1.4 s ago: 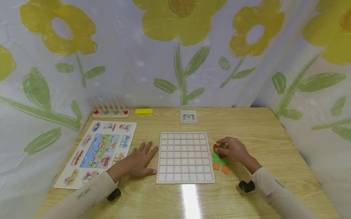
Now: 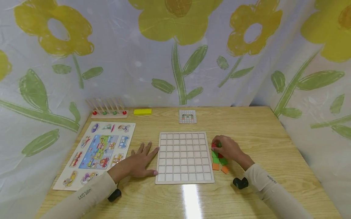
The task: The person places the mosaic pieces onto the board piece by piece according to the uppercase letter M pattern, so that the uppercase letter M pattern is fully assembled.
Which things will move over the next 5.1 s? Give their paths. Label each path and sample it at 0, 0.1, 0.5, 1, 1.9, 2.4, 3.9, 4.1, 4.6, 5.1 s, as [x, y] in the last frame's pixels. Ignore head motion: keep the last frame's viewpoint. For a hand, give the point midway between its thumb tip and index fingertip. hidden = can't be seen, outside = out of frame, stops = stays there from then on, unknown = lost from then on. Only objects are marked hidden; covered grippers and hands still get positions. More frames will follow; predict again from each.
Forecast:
red quarter-circle mosaic piece: [214, 145] [214, 145] [213, 143] [212, 142] [204, 143] [196, 144] [180, 144] [179, 145] [174, 146] [169, 147]
right hand: [207, 146] [207, 146] [206, 143] [204, 143] [196, 143] [190, 145] [176, 145] [174, 144] [170, 145] [165, 146]

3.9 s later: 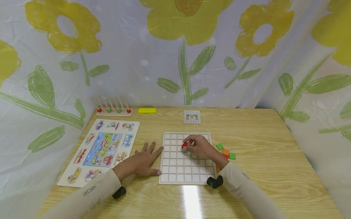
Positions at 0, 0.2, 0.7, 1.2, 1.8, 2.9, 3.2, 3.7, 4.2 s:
red quarter-circle mosaic piece: [184, 145] [183, 145] [178, 146] [173, 147] stops
right hand: [180, 145] [179, 145] [174, 146] [169, 146] [169, 148] [173, 144] [176, 143] [189, 144] [202, 143]

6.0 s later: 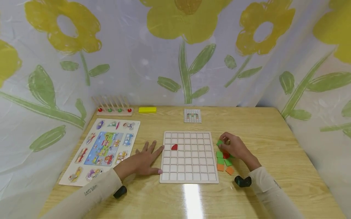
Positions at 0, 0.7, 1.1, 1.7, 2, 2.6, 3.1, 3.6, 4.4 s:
green square mosaic piece: [220, 143] [215, 141] [209, 141] [204, 142] [200, 143] [194, 143] [190, 144] [187, 145] [183, 145]
right hand: [215, 142] [209, 139] [203, 141] [198, 142] [196, 143] [189, 143] [185, 144] [182, 144] [178, 145]

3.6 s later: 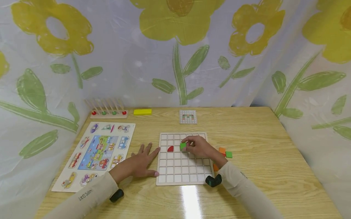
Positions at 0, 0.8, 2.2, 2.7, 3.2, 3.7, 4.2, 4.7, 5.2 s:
right hand: [178, 146] [174, 146] [172, 148] [173, 147] [178, 144] [189, 142] [203, 142] [212, 145] [215, 148]

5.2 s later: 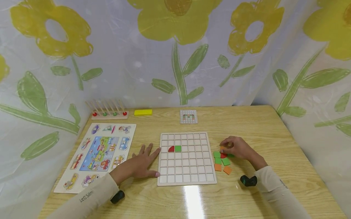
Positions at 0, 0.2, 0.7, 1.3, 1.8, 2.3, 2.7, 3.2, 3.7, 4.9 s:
orange square mosaic piece: [222, 150] [222, 150] [222, 148] [223, 148] [223, 147] [222, 147] [224, 146] [225, 146] [222, 142] [210, 142]
right hand: [215, 147] [215, 147] [215, 145] [217, 146] [216, 145] [216, 144] [218, 144] [219, 144] [216, 141] [204, 142]

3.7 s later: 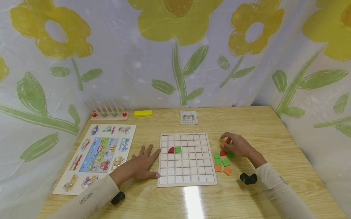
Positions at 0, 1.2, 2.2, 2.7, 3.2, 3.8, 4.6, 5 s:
orange square mosaic piece: [222, 142] [211, 143] [203, 145] [200, 146] [195, 146] [191, 146] [186, 148] [185, 149]
right hand: [216, 142] [204, 143] [198, 145] [195, 146] [191, 146] [186, 146] [182, 148] [180, 149]

